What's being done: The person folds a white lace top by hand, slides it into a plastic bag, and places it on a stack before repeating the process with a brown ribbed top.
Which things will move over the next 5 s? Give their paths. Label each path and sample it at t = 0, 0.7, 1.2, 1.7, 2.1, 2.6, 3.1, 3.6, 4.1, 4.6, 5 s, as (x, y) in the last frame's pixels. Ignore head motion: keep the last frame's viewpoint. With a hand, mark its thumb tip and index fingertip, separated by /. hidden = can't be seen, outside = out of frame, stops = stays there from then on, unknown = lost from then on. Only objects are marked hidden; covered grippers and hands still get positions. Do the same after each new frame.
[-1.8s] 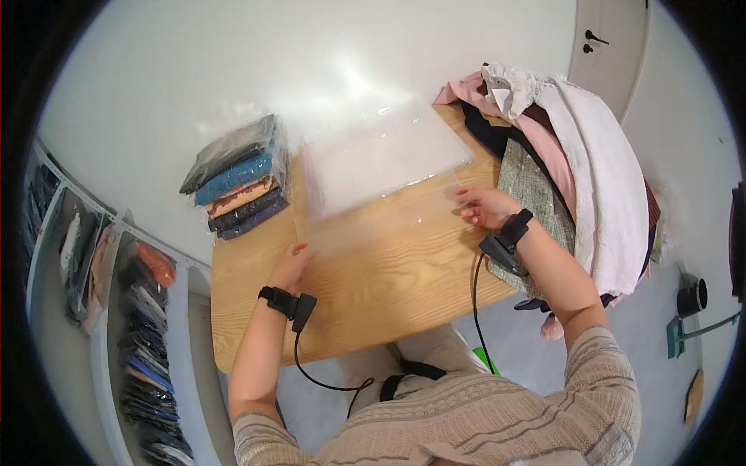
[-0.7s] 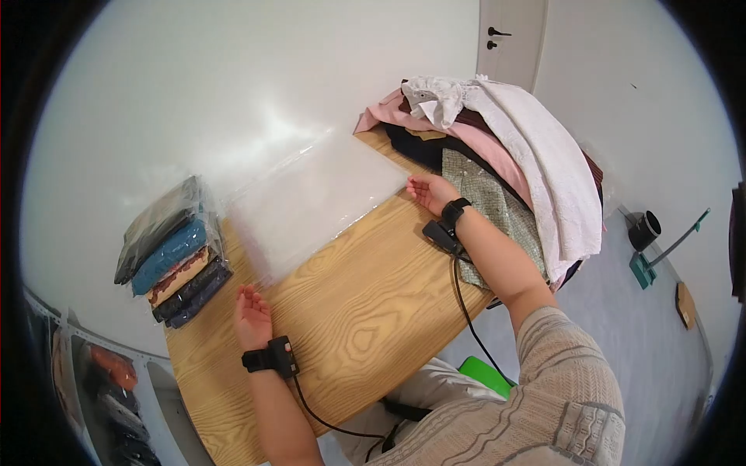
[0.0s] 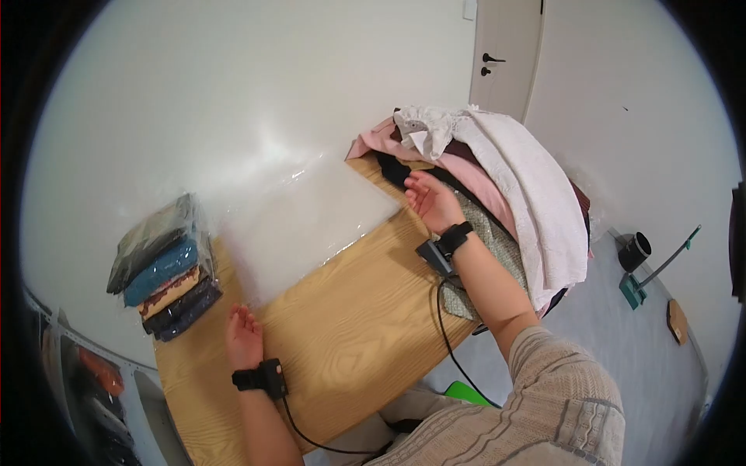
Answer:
white lace top: (522, 175) (487, 142) (183, 365) (248, 415) (245, 445) outside outside outside outside (267, 406) (301, 338)
left hand: (234, 317)/(235, 307) (233, 315)/(233, 306) (225, 333)/(203, 295) (147, 394)/(143, 367) unknown
right hand: (422, 182)/(415, 176) (497, 12)/outside outside (356, 193)/(312, 171) (387, 326)/(374, 330) outside/(197, 420) (178, 332)/(150, 287) (625, 52)/outside (659, 101)/(660, 104) (420, 137)/(403, 128) (359, 186)/(352, 179)

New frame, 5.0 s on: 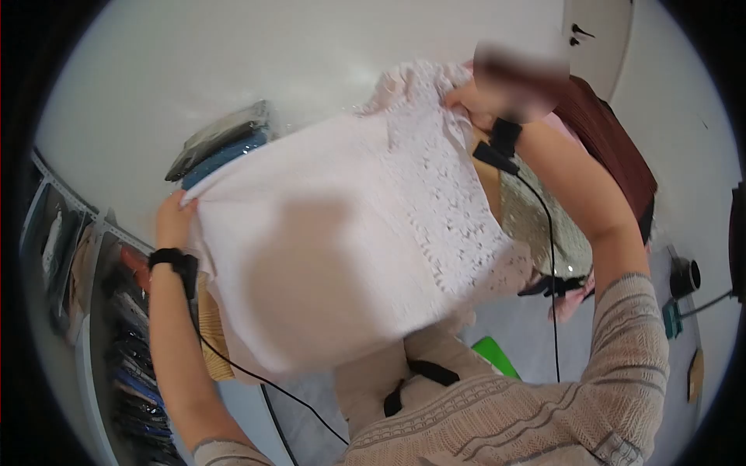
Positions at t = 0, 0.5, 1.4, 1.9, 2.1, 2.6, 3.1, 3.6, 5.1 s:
white lace top: (350, 233) (362, 257) (357, 263) (357, 274) (349, 289) (376, 276) (385, 289) (357, 259) (319, 253)
left hand: (192, 200)/(187, 197) (230, 213)/(226, 200) (251, 389)/(237, 377) (248, 391)/(235, 388) (285, 392)/(270, 379) (308, 388)/(304, 377) (276, 401)/(279, 390) (222, 342)/(232, 334) (216, 297)/(216, 291)
right hand: (442, 101)/(436, 92) (453, 118)/(448, 107) (528, 283)/(541, 271) (564, 249)/(560, 245) (562, 253)/(557, 247) (560, 276)/(554, 271) (572, 273)/(557, 267) (510, 173)/(498, 181) (478, 177)/(472, 169)

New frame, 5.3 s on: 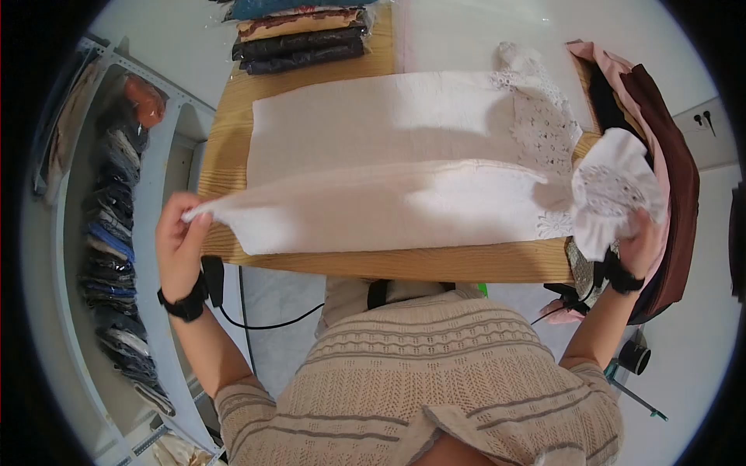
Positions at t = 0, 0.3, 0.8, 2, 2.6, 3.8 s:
white lace top: (414, 169) (402, 219) (387, 221) (393, 189) (421, 197) (449, 178)
left hand: (206, 216)/(204, 212) (190, 321)/(185, 311) (235, 336)/(233, 334) (254, 222)/(246, 219) (259, 226)/(265, 196) (251, 104)/(260, 80)
right hand: (632, 216)/(634, 205) (669, 283)/(666, 263) (656, 295)/(654, 262) (602, 167)/(591, 160) (554, 246)/(556, 220) (602, 119)/(587, 102)

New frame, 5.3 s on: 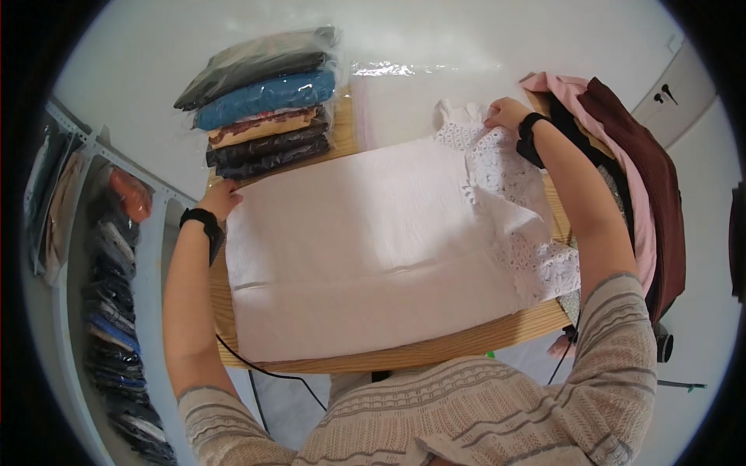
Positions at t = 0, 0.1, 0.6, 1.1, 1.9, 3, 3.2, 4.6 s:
white lace top: (385, 245) (384, 245) (386, 248) (400, 280) (411, 281) (394, 296) (404, 294) (425, 259)
left hand: (240, 198)/(234, 190) (240, 198)/(235, 189) (213, 205)/(213, 202) (228, 310)/(229, 298) (248, 311)/(252, 297) (214, 291)/(220, 279) (227, 314)/(234, 301) (463, 311)/(488, 292)
right hand: (484, 127)/(491, 119) (481, 125)/(488, 113) (510, 118)/(509, 107) (559, 252)/(552, 240) (546, 193)/(557, 172) (561, 230)/(548, 212) (563, 258)/(546, 242) (519, 281)/(520, 248)

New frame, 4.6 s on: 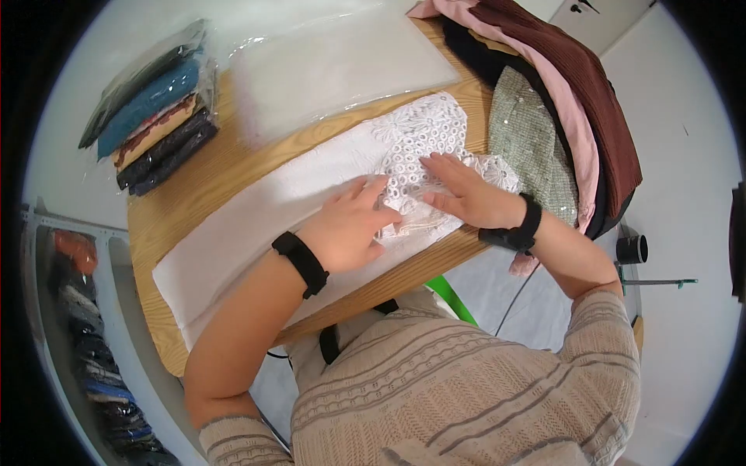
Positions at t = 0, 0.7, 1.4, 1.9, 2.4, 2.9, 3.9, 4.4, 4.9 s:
white lace top: (326, 204) (293, 256) (271, 264) (282, 255) (282, 253) (361, 221) (359, 218) (358, 225) (373, 207)
left hand: (376, 245)/(396, 217) (204, 350)/(194, 321) (174, 324)/(172, 326) (170, 310)/(173, 298) (145, 313)/(148, 280) (334, 235)/(322, 196) (278, 286)/(279, 255) (340, 225)/(326, 159) (369, 260)/(372, 207)
right hand: (431, 198)/(425, 163) (349, 259)/(328, 226) (338, 284)/(312, 261) (302, 305)/(274, 267) (273, 248)/(257, 252) (358, 202)/(333, 211) (381, 275)/(364, 239) (367, 249)/(333, 246) (429, 232)/(395, 206)

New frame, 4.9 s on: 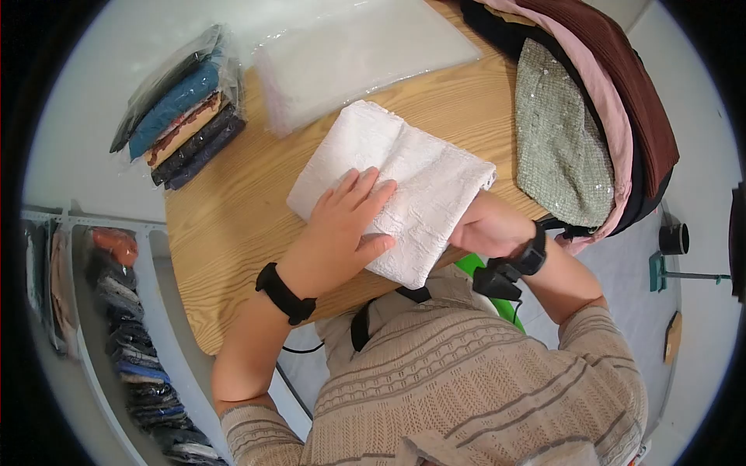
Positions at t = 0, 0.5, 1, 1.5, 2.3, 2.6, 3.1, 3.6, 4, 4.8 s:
white lace top: (394, 186) (400, 189) (401, 194) (319, 226) (323, 253) (297, 277) (298, 228) stops
clear plastic bag: (356, 61) (356, 61) (356, 61) (356, 61) (356, 61) (356, 61) (356, 61) (356, 61) (354, 51) (327, 45)
left hand: (386, 238)/(388, 185) (391, 247)/(400, 192) (412, 224)/(420, 166) (366, 306)/(361, 251) (281, 324)/(280, 293) (236, 331)/(227, 299) (226, 282)/(216, 262) (227, 305)/(236, 305) (226, 310)/(234, 309) (251, 306)/(236, 286)
right hand: (443, 208)/(409, 182) (477, 188)/(476, 190) (453, 230)/(442, 193) (413, 303)/(385, 273) (378, 250)/(354, 174) (338, 220)/(329, 191) (355, 140)/(347, 121) (335, 106)/(327, 88) (333, 89)/(335, 90) (358, 35)/(362, 38)

